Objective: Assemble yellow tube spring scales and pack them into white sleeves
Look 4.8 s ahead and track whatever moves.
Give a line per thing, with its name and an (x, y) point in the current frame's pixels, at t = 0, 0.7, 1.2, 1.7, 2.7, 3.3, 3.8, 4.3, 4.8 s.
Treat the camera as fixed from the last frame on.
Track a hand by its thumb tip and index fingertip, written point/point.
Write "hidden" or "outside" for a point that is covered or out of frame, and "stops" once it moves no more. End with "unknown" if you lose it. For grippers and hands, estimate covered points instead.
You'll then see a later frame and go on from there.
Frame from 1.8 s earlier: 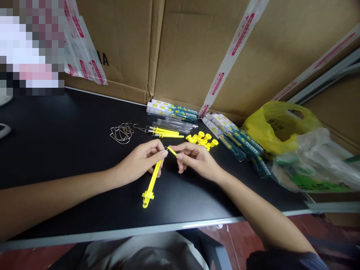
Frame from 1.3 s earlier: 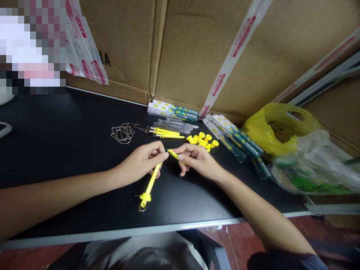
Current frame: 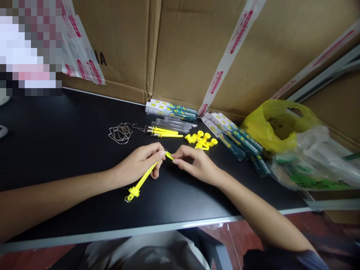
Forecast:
yellow scale rod with hook: (145, 178) (142, 177) (142, 175) (137, 182) (144, 173) (144, 173) (144, 171) stops
short yellow slotted adjuster: (169, 156) (171, 157) (172, 155) (172, 156) (176, 150) (176, 148) stops
clear plastic scale tube: hidden hidden hidden hidden hidden (176, 124) (193, 120) (204, 120) (206, 125)
left hand: (168, 152)/(163, 161) (168, 151)/(162, 164) (167, 152)/(162, 165) (168, 154)/(159, 168) (170, 152)/(168, 161) (172, 152)/(170, 160) (171, 149)/(170, 157) stops
right hand: (172, 162)/(174, 162) (174, 161)/(175, 158) (175, 158)/(174, 153) (177, 156)/(178, 156) (185, 135)/(180, 131) (183, 131)/(180, 127) (201, 118)/(205, 110) (218, 116)/(222, 109) (218, 118)/(221, 109)

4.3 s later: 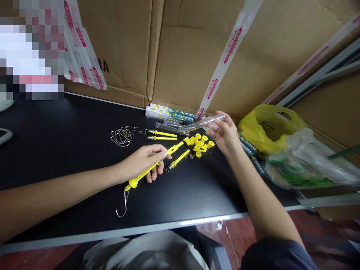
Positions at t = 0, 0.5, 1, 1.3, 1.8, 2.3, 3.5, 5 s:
short yellow slotted adjuster: (175, 148) (175, 148) (174, 148) (175, 148) (175, 148) (174, 146) (179, 145) (184, 142)
clear plastic scale tube: (201, 124) (203, 128) (188, 138) (188, 138) (188, 138) (186, 138) (186, 139) (193, 134)
left hand: (171, 152)/(170, 159) (171, 152)/(170, 158) (168, 150)/(165, 153) (168, 151)/(166, 154) (168, 151)/(165, 153) (162, 151)/(164, 150) (170, 151)/(169, 146) (172, 153)/(169, 144)
right hand: (214, 119)/(218, 113) (213, 121)/(216, 113) (199, 131)/(200, 120) (198, 131)/(200, 121) (198, 131)/(200, 122) (198, 131)/(200, 123) (198, 129)/(196, 122) (184, 143)/(177, 137)

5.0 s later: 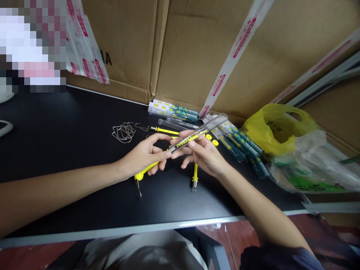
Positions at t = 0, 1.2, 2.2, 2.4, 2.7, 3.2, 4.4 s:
yellow scale rod with hook: (152, 166) (176, 141) (185, 140) (187, 142) (188, 143) (188, 144) (181, 144)
short yellow slotted adjuster: (187, 140) (210, 125) (220, 120) (225, 120) (226, 120) (228, 124) (211, 124)
clear plastic scale tube: (198, 133) (216, 122) (218, 123) (214, 128) (205, 134) (203, 137) (192, 136)
left hand: (175, 152)/(172, 142) (170, 144)/(168, 141) (172, 147)/(169, 154) (173, 149)/(172, 157) (174, 152)/(170, 159) stops
right hand: (188, 142)/(180, 135) (206, 127)/(199, 122) (207, 129)/(204, 121) (199, 138)/(200, 130) (192, 144)/(193, 137) (191, 147)/(191, 138) (182, 150)/(178, 143)

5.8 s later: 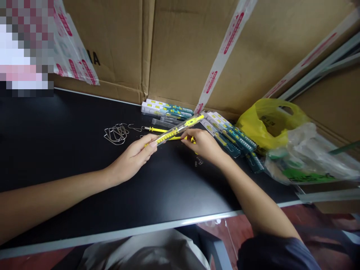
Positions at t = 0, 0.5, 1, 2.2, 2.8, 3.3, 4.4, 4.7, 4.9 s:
short yellow slotted adjuster: (194, 121) (193, 129) (194, 131) (196, 131) (192, 130) (193, 129) (193, 131) stops
yellow scale rod with spring: (172, 139) (165, 144) stops
small metal nut: hidden (196, 163) (195, 159) (161, 174) (203, 127) (205, 126) (202, 129) stops
left hand: (159, 142)/(162, 146) (157, 139)/(155, 148) (158, 139)/(156, 148) (156, 142)/(155, 152) (154, 138)/(150, 151) (155, 138)/(151, 151) stops
right hand: (184, 141)/(181, 141) (200, 166)/(197, 162) (197, 163)/(193, 162) (162, 178)/(162, 177) (205, 126)/(206, 124) (206, 125)/(208, 123) (201, 131)/(202, 128) stops

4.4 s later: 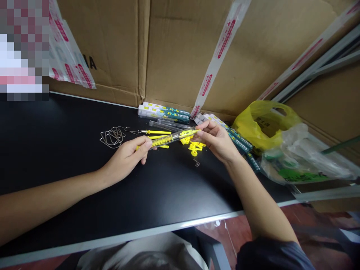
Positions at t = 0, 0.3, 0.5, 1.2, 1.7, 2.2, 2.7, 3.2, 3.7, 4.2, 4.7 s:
yellow scale rod with hook: (159, 142) (159, 142) (160, 144) (157, 145) (155, 141) (153, 141) (153, 138) (152, 139) (154, 140) (155, 141) (158, 140)
small metal nut: (197, 131) (197, 132) (198, 133) (194, 139) (195, 136) hidden hidden hidden hidden hidden hidden
yellow end cap: hidden hidden hidden hidden hidden hidden (201, 128) (201, 131) (198, 133) stops
left hand: (151, 142)/(151, 152) (152, 142)/(152, 152) (152, 143)/(150, 155) (152, 143)/(155, 145) (152, 135)/(152, 142) (149, 133)/(150, 141) (148, 132)/(149, 140) (148, 131)/(148, 139) (150, 133)/(150, 141) (151, 136)/(152, 141) (153, 143)/(152, 142)
right hand: (196, 133)/(198, 130) (197, 133)/(198, 131) (198, 132)/(199, 131) (193, 138)/(198, 136) (198, 133)/(198, 133) (178, 143)/(181, 140) (200, 125)/(206, 125) (203, 131)/(209, 127) (199, 134)/(204, 128) (197, 136)/(201, 130) (198, 134)/(201, 129)

